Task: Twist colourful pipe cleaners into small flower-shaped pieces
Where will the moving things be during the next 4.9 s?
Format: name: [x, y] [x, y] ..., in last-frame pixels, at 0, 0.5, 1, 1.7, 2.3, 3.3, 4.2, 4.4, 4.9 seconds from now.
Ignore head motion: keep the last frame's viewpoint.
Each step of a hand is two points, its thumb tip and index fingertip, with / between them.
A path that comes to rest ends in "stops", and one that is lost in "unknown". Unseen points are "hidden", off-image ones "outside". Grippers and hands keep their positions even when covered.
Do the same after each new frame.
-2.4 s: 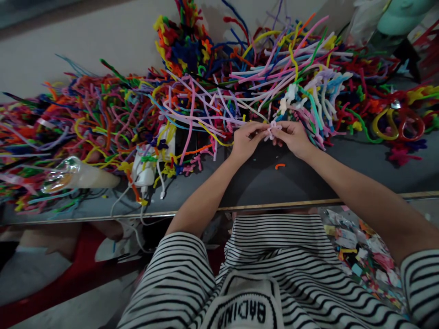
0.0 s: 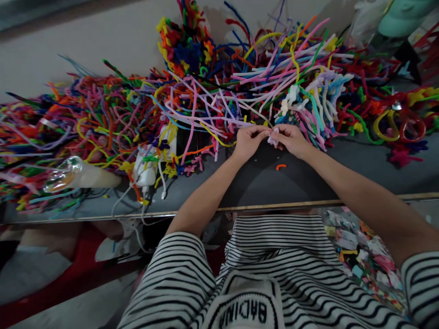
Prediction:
small pale pink pipe cleaner flower: [274, 137] [270, 136] [272, 136] [268, 130] [264, 129] [265, 133] [265, 127] stops
left hand: [270, 131]/[270, 131] [266, 125]/[266, 135] [269, 129]/[268, 137] [268, 127]/[266, 125] [268, 125]/[265, 132] [271, 129]/[267, 138] [267, 122]/[268, 127] stops
right hand: [265, 133]/[271, 138] [264, 133]/[271, 138] [264, 135]/[270, 138] [271, 125]/[272, 136] [268, 130]/[269, 130] [267, 132]/[269, 133] [264, 135]/[271, 136] stops

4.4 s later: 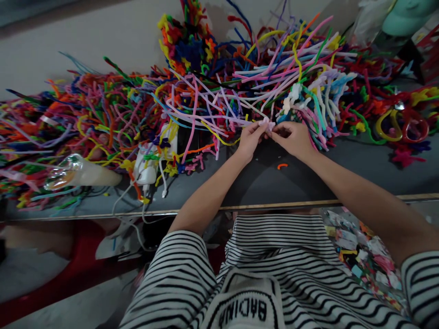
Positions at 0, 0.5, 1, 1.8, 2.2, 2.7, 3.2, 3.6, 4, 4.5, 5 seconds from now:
left hand: [269, 121]/[270, 127] [268, 120]/[267, 130] [268, 120]/[267, 129] [265, 118]/[263, 129] [266, 119]/[265, 130] [254, 114]/[264, 123] [268, 122]/[268, 125] [269, 127]/[269, 121] stops
right hand: [267, 133]/[272, 135] [267, 135]/[271, 136] [268, 136]/[271, 135] [271, 134]/[268, 129] [274, 131]/[269, 131] [273, 139]/[268, 124] [269, 129]/[270, 123] [272, 125]/[273, 124] [269, 128]/[270, 128] [270, 127]/[267, 127] [271, 128]/[269, 125]

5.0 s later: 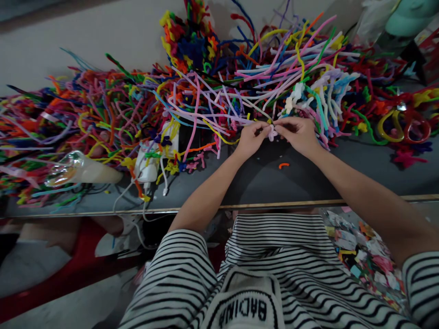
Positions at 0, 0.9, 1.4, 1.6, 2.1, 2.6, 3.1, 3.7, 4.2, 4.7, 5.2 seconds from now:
left hand: [274, 126]/[271, 132] [271, 124]/[269, 123] [273, 122]/[269, 132] [274, 123]/[269, 135] [274, 125]/[271, 136] [273, 123]/[271, 134] [273, 124]/[271, 135] [274, 124]/[272, 133] stops
right hand: [273, 127]/[271, 124] [271, 131]/[275, 130] [272, 130]/[272, 129] [272, 131]/[271, 130] [271, 130]/[272, 132] [272, 128]/[273, 129] [272, 129]/[272, 128] [271, 128]/[273, 128] [269, 134]/[276, 137] stops

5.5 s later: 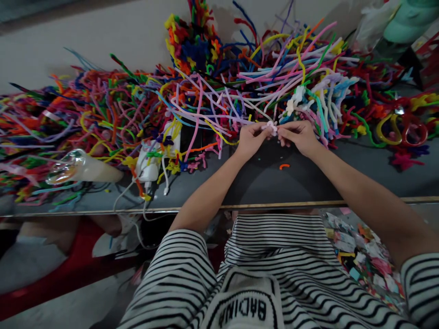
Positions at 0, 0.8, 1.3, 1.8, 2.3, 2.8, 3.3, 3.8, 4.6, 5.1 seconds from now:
small pale pink pipe cleaner flower: [272, 128] [274, 134] [271, 131] [272, 134] [272, 137] [273, 137] [275, 135] [272, 127] [272, 132] [272, 134]
left hand: [274, 128]/[274, 129] [279, 133]/[276, 135] [277, 131]/[273, 134] [277, 134]/[273, 138] [279, 138]/[272, 142] [279, 138]/[273, 142] [280, 133]/[276, 137] [273, 128]/[271, 126] [276, 131]/[272, 133] [277, 132]/[273, 135]
right hand: [276, 131]/[275, 134] [272, 139]/[277, 136] [272, 131]/[276, 132] [274, 134]/[274, 134] [270, 142]/[274, 136] [272, 136]/[270, 138] [275, 131]/[275, 135] [273, 128]/[273, 130] [273, 135]/[275, 137] [271, 138]/[275, 136]

